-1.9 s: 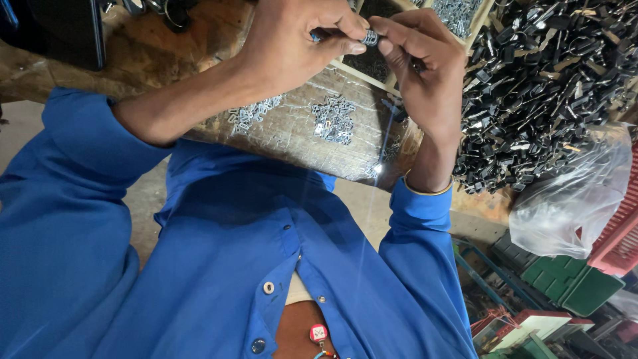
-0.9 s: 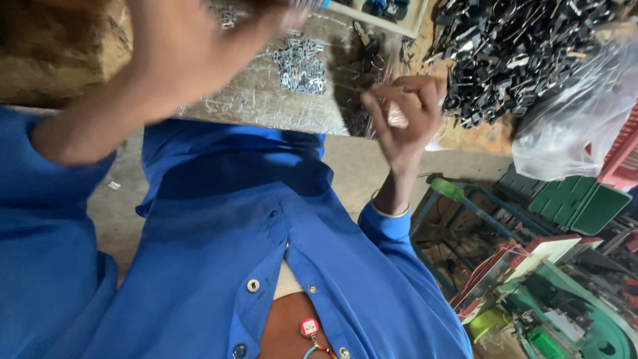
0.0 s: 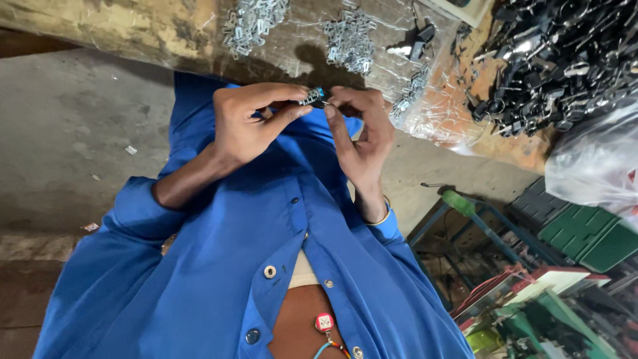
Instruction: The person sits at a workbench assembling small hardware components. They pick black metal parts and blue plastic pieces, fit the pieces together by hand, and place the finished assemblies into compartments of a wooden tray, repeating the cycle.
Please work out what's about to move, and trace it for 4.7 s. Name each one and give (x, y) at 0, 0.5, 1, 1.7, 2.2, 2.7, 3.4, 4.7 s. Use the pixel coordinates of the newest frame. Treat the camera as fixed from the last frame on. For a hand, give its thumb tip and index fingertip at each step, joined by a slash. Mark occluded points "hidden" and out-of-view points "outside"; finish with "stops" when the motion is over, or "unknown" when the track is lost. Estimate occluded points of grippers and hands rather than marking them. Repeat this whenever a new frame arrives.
slotted metal lock cylinder with blue end: (312, 97) (296, 105) (301, 99) (290, 98) (301, 102) (290, 105) (291, 103) (298, 104)
left hand: (304, 108)/(300, 92) (287, 116)/(286, 104) (292, 110)/(288, 97) (282, 108)/(276, 94) (293, 115)/(289, 100) (282, 117)/(278, 104) (281, 117)/(277, 99) (291, 116)/(285, 101)
right hand: (330, 108)/(339, 93) (301, 116)/(308, 107) (334, 108)/(345, 97) (318, 110)/(324, 105) (311, 114)/(330, 104) (315, 111)/(329, 91) (302, 112)/(310, 99) (358, 131)/(369, 123)

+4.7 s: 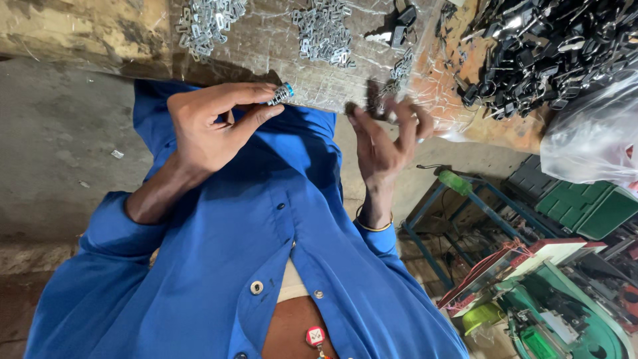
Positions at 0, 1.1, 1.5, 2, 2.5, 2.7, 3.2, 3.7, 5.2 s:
slotted metal lock cylinder with blue end: (281, 95) (272, 108) (222, 102) (240, 107) (281, 111) (280, 110) (286, 112) (280, 107) (276, 126)
black-headed keys on a ring: (398, 28) (398, 28) (398, 28) (398, 28) (398, 28) (398, 28) (398, 28) (398, 28) (436, 78)
left hand: (274, 107)/(267, 92) (257, 122)/(257, 108) (218, 115)/(206, 104) (234, 122)/(223, 108) (275, 125)/(267, 109) (271, 124)/(267, 109) (268, 124)/(271, 116) (273, 120)/(267, 103) (281, 134)/(275, 108)
right hand: (348, 118)/(358, 110) (277, 123)/(291, 112) (243, 117)/(246, 89) (291, 115)/(288, 106) (299, 120)/(303, 113) (290, 122)/(292, 112) (287, 127)/(294, 114) (322, 123)/(330, 112) (393, 66)/(411, 61)

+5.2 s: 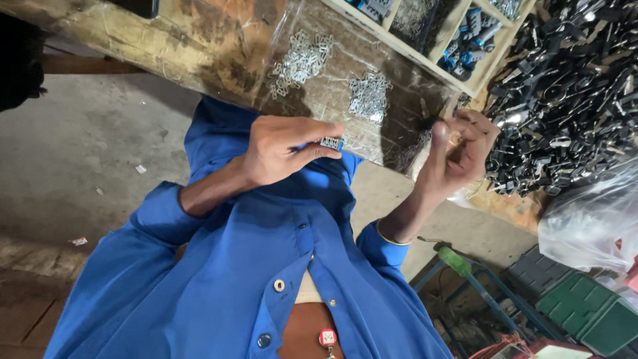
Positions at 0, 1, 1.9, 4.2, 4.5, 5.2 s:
slotted metal lock cylinder with blue end: (331, 144) (348, 144) (412, 127) hidden hidden hidden
black-headed keys on a ring: (454, 143) (372, 158) hidden (444, 98) stops
left hand: (332, 152)/(336, 128) (339, 150)/(341, 136) (399, 138)/(412, 119) unknown
right hand: (427, 119)/(442, 118) (357, 151)/(368, 138) (552, 37)/outside (448, 101)/(468, 88) (412, 141)/(432, 126) (459, 26)/(471, 16)

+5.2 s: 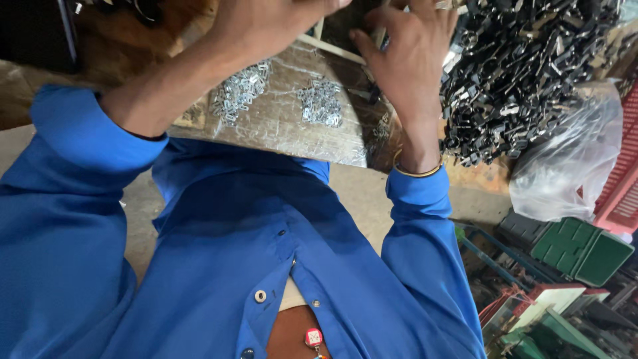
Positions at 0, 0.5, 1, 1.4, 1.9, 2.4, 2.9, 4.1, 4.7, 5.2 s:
right hand: (365, 33)/(373, 25) outside outside outside outside (367, 18)/(370, 3) (374, 0)/outside outside (359, 1)/outside (352, 8)/outside

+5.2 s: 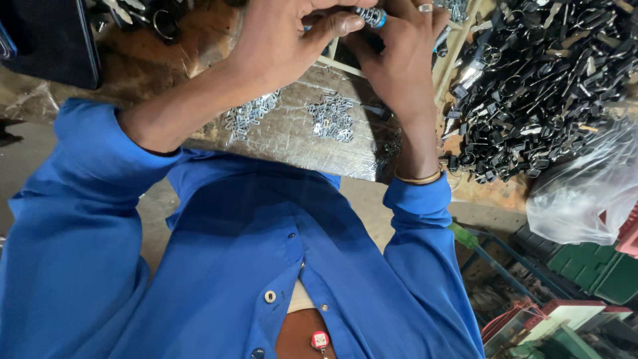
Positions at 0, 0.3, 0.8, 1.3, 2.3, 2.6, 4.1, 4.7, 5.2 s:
slotted metal lock cylinder with blue end: (370, 16) (370, 16) (371, 22) (369, 26) (366, 28) (373, 24) (366, 23) (343, 77) (324, 123)
left hand: (357, 21)/outside (356, 23)/(361, 9) (362, 28)/(364, 14) (360, 33)/(366, 20) (361, 31)/(365, 16) (359, 30)/(367, 12) (356, 25)/(361, 10) unknown
right hand: (355, 35)/(362, 12) (391, 18)/(393, 8) (390, 20)/(395, 17) (382, 30)/(387, 15) (378, 28)/(381, 20) (369, 20)/(380, 9) (382, 31)/(384, 17) (380, 133)/(385, 120) (313, 200)/(326, 186)

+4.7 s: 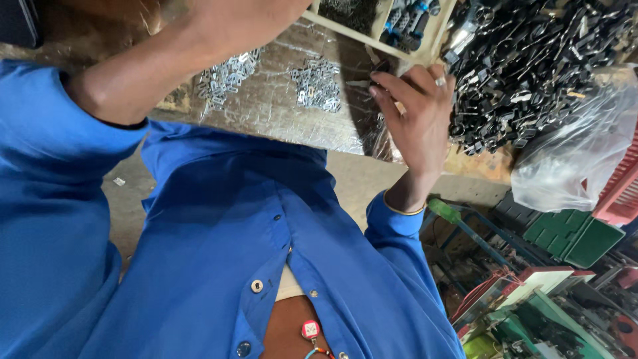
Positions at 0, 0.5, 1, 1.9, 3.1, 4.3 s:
slotted metal lock cylinder with blue end: (333, 12) (312, 67) (256, 56) (283, 119) (293, 144) (290, 143)
right hand: (371, 92)/(377, 76) (300, 167)/(315, 151) (213, 199)/(217, 191) (306, 161)/(324, 148) (309, 153)/(317, 137) (296, 155)/(300, 148)

